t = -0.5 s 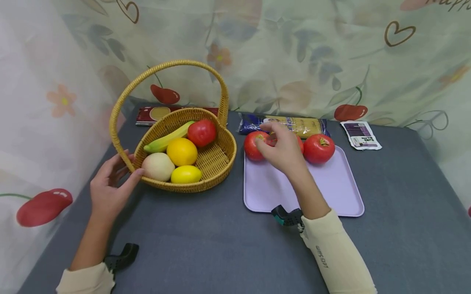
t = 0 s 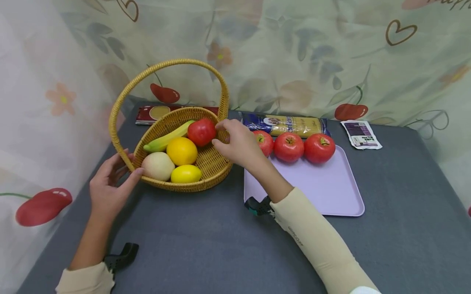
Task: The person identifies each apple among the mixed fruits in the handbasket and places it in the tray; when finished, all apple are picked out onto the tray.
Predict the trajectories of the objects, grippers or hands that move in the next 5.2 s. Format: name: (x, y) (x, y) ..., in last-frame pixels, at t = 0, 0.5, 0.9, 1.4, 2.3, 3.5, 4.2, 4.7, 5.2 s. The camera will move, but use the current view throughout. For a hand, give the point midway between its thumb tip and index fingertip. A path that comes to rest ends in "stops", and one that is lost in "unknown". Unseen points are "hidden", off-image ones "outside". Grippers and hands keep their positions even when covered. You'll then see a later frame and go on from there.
red apple: (202, 131) (201, 132) (201, 133) (200, 132) (197, 130) (193, 123) (195, 126) (201, 134) (216, 145)
right hand: (216, 135) (199, 130) (197, 128) (197, 128) (195, 130) (192, 127) (196, 132) (203, 141) (218, 155)

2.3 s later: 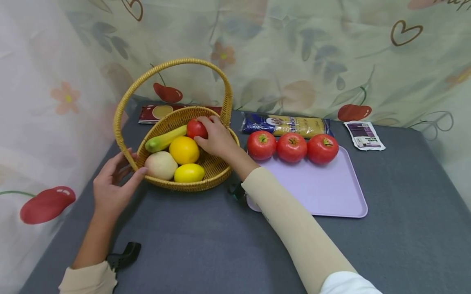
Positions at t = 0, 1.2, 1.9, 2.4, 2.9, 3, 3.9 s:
red apple: (200, 130) (196, 123) (198, 126) (204, 133) (219, 145) (224, 146) (261, 160)
right hand: (198, 129) (195, 127) (200, 132) (206, 140) (221, 154) (226, 156) (260, 167)

